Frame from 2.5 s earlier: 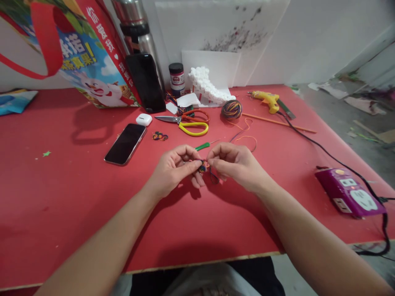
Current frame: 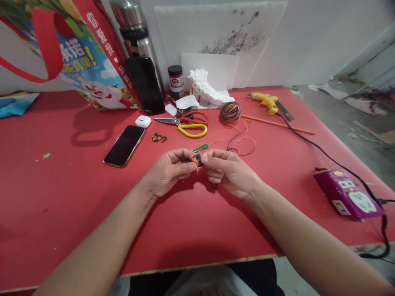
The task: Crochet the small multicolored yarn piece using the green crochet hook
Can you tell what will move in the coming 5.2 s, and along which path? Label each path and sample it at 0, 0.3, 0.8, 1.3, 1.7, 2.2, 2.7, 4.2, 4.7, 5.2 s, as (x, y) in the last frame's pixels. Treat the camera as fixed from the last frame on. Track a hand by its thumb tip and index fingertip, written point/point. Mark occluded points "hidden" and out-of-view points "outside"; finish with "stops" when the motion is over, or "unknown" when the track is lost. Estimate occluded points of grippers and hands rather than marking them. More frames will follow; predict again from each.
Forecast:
right hand: (199, 159)/(208, 163) (200, 157)/(208, 163) (198, 165)/(207, 164) (197, 166)/(202, 165) (198, 164)/(203, 165) (201, 162)/(207, 163) (198, 165)/(201, 163) (197, 160)/(201, 159) unknown

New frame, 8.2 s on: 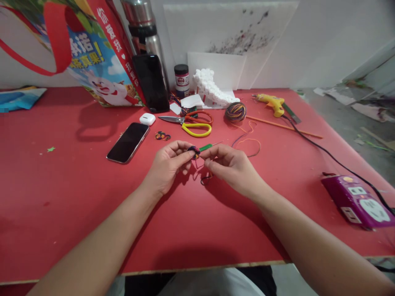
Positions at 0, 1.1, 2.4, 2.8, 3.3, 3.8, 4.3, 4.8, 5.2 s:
small multicolored crochet piece: (194, 151) (199, 161) (202, 164) (201, 165) (201, 163) (200, 161) (197, 156) (197, 153) (200, 149)
left hand: (200, 153)/(192, 149) (201, 153)/(202, 156) (207, 167)/(200, 164) (205, 167)/(198, 165) (205, 165)/(198, 164) (207, 164)/(203, 165) (202, 159)/(203, 159) (196, 156)/(200, 156) (194, 155)/(203, 151)
right hand: (203, 164)/(202, 158) (205, 163)/(202, 165) (212, 145)/(220, 152) (236, 128)/(238, 129) (231, 132)/(235, 137) (205, 158)/(210, 161) (205, 153)/(214, 158) (201, 169)/(206, 174) (201, 169)/(206, 173)

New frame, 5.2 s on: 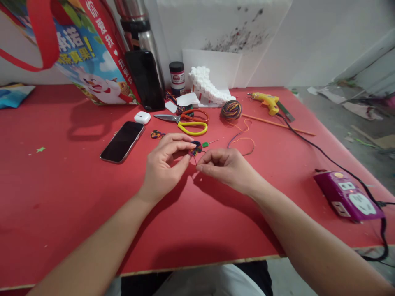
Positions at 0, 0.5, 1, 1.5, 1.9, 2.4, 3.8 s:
small multicolored crochet piece: (195, 148) (198, 149) (196, 147) (179, 143) (176, 145) (178, 147) (168, 145)
scissors with yellow and red handles: (183, 121) (183, 121) (183, 121) (183, 121) (183, 121) (176, 120) (222, 177)
left hand: (190, 154)/(198, 150) (193, 154)/(200, 150) (194, 152)/(195, 148) (183, 146)/(181, 141) (183, 146)/(181, 142) (186, 148)/(186, 146) (180, 143)/(179, 137)
right hand: (197, 168)/(201, 172) (198, 152)/(207, 160) (196, 155)/(205, 161) (250, 128)/(244, 130) (208, 145)/(202, 148) (196, 124)/(187, 118) (227, 157)/(214, 199)

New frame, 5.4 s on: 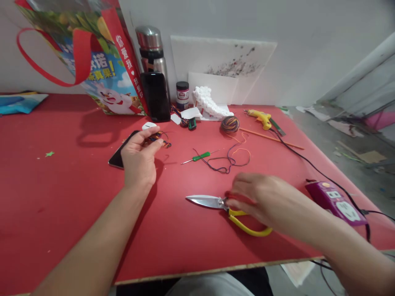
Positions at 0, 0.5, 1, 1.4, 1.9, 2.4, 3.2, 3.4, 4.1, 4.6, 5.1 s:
small multicolored crochet piece: (158, 139) (163, 144) (173, 147) (192, 158) (200, 158) (206, 163) (208, 168) (212, 167) (207, 165) (202, 162) (196, 159)
green crochet hook: (201, 156) (217, 151) (236, 145) (237, 161) (244, 147) (231, 165) (232, 180) (238, 180) (234, 165) (253, 159) (245, 184)
left hand: (166, 140)/(159, 129) (173, 145)/(169, 135) (183, 150)/(180, 139) (201, 162)/(200, 150) (203, 162)/(211, 153) (214, 166)/(202, 165) (209, 171)/(203, 167) (212, 164)/(214, 161) (209, 169)/(214, 163) (204, 164)/(206, 163) (201, 161)/(200, 159)
right hand: (224, 198)/(234, 205) (182, 160)/(182, 158) (233, 133)/(235, 126) (232, 153)/(230, 139) (233, 146)/(229, 142) (210, 163)/(210, 164) (217, 173)/(212, 174) (221, 169)/(218, 171) (212, 165)/(215, 168) (237, 147)/(224, 150) (223, 174)/(216, 174)

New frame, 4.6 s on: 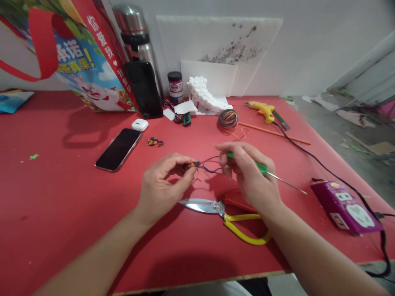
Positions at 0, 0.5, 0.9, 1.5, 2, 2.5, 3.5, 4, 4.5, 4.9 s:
small multicolored crochet piece: (192, 165) (185, 162) (184, 164) (185, 164) (185, 164) (185, 163) (193, 166) (188, 168) (198, 174) (205, 186)
green crochet hook: (250, 163) (239, 194) (234, 194) (234, 194) (229, 196) (229, 197) (213, 195) (206, 189) (209, 207) (210, 230)
left hand: (195, 167)/(197, 167) (191, 165)/(190, 162) (190, 165)/(189, 165) (190, 166)/(190, 166) (189, 166)/(188, 167) (189, 165)/(189, 165) (201, 167)/(195, 163) (196, 165)/(186, 165) (207, 173)/(196, 175) (219, 192)/(209, 189)
right hand: (231, 148)/(217, 151) (214, 180)/(206, 181) (211, 180)/(201, 183) (211, 179)/(201, 182) (207, 181)/(197, 182) (208, 180)/(197, 183) (197, 181)/(189, 170) (218, 174)/(210, 155) (216, 169)/(206, 172) (205, 175)/(202, 181)

